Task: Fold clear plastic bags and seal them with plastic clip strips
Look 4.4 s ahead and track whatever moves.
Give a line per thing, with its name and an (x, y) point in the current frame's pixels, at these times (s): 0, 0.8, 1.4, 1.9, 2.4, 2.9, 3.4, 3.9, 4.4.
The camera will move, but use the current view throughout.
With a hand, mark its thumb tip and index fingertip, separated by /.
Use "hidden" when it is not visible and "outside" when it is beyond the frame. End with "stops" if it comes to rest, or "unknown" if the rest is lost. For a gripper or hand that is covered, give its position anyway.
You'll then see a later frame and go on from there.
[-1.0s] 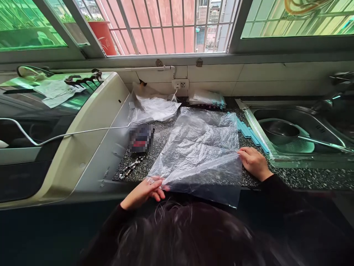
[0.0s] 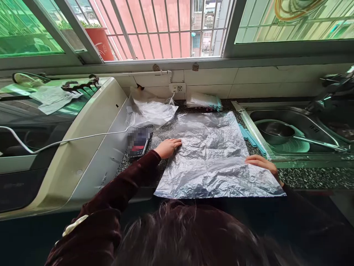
clear plastic bag: (211, 157) (216, 160) (205, 154) (209, 151) (207, 155) (210, 147) (203, 134) (203, 136) (203, 138)
left hand: (174, 148)/(183, 145) (191, 121)/(190, 121) (182, 132)/(182, 135) (169, 179)/(176, 163) (169, 186)/(174, 186) (169, 134)/(169, 137) (175, 110)/(174, 110) (169, 146)/(166, 137) (168, 149)/(169, 141)
right hand: (252, 166)/(243, 165) (231, 124)/(226, 124) (190, 97)/(190, 99) (241, 144)/(236, 144) (258, 189)/(252, 189) (259, 139)/(259, 140) (234, 121)/(234, 123) (243, 146)/(242, 144) (242, 159)/(240, 161)

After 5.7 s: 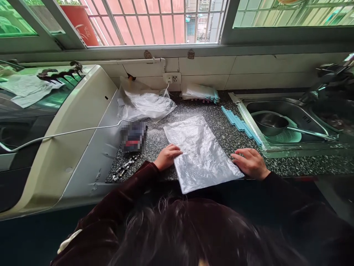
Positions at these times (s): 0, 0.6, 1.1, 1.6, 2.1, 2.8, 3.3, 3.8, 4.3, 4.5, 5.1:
clear plastic bag: (200, 152) (196, 153) (192, 147) (189, 129) (189, 134) (190, 132) (196, 140) (198, 158) (196, 142) stops
left hand: (181, 154)/(183, 155) (177, 158)/(180, 157) (173, 148)/(174, 148) (172, 137)/(173, 143) (168, 144)/(160, 131) (174, 148)/(176, 147) (185, 148)/(189, 148) (178, 155)/(183, 152) (179, 149)/(177, 152) stops
right hand: (235, 158)/(229, 155) (214, 145)/(209, 144) (211, 146)/(205, 141) (208, 140)/(207, 140) (210, 142)/(212, 142) (208, 145)/(209, 148) (212, 159)/(207, 152) (212, 150)/(208, 151) (212, 149)/(211, 151) (211, 147)/(213, 150) (215, 142)/(216, 140)

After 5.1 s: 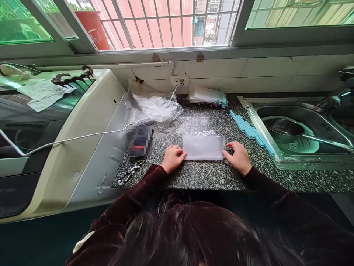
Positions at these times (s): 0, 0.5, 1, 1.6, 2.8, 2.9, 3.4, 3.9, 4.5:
clear plastic bag: (203, 146) (202, 147) (202, 143) (196, 141) (201, 150) (200, 151) (197, 157) (197, 157) (194, 145)
left hand: (185, 153)/(183, 157) (189, 159)/(189, 152) (189, 156)/(192, 154) (182, 131)/(184, 133) (196, 130)/(189, 134) (194, 129)/(188, 134) (196, 134)/(192, 138) (195, 133)/(195, 135) (186, 127)/(187, 126)
right hand: (223, 150)/(225, 148) (213, 158)/(213, 157) (203, 158)/(205, 154) (215, 144)/(214, 143) (209, 133)/(214, 138) (208, 134)/(214, 138) (207, 135)/(210, 138) (206, 136)/(209, 139) (201, 153)/(204, 155)

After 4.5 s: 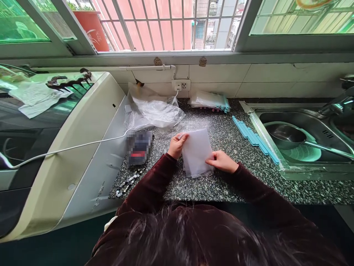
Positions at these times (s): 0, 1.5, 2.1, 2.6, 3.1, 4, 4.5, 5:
clear plastic bag: (197, 153) (195, 160) (193, 160) (191, 160) (192, 164) (192, 166) stops
blue plastic clip strip: (238, 126) (238, 126) (231, 127) (199, 135) (194, 141) (196, 144) stops
left hand: (189, 135)/(190, 133) (194, 147)/(194, 144) (193, 144)/(192, 144) (192, 143)/(190, 144) (192, 147)/(192, 145) (191, 148)/(192, 149) (192, 149)/(194, 148) (194, 150)/(195, 148)
right hand: (204, 161)/(207, 163) (238, 132)/(239, 130) (232, 132)/(234, 132) (210, 141)/(209, 139) (206, 146)/(204, 145) (205, 149)/(204, 148) stops

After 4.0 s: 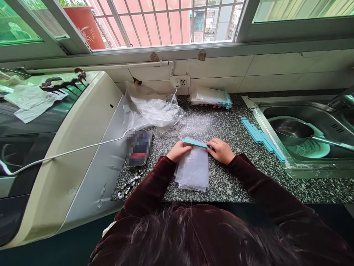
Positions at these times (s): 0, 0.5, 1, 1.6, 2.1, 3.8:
left hand: (192, 148)/(193, 148) (193, 148)/(195, 147) (195, 149)/(196, 147) (191, 147)/(189, 149) (192, 147)/(193, 143) (183, 132)/(187, 141)

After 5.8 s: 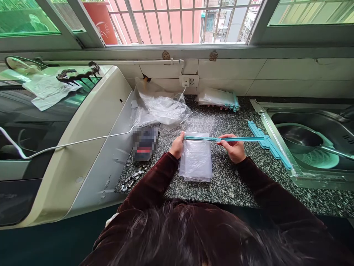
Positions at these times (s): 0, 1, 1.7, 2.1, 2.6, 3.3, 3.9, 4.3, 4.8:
blue plastic clip strip: (220, 140) (221, 140) (224, 142) (222, 144) (218, 142) (217, 143) (208, 141) (202, 141) (201, 141)
left hand: (184, 129)/(189, 136) (196, 142)/(195, 138) (199, 144)/(200, 142) (197, 142)/(197, 142) (194, 139)/(193, 140) (197, 141)/(193, 143) (200, 143)/(196, 145) (201, 144)/(198, 147) (201, 146)/(199, 147)
right hand: (220, 140)/(221, 138) (218, 140)/(220, 140) (219, 140)/(221, 140) (216, 143)/(217, 143) (216, 145)/(217, 139) (220, 144)/(220, 142) (215, 147)/(214, 144) (211, 148)/(209, 145) (211, 147)/(209, 145)

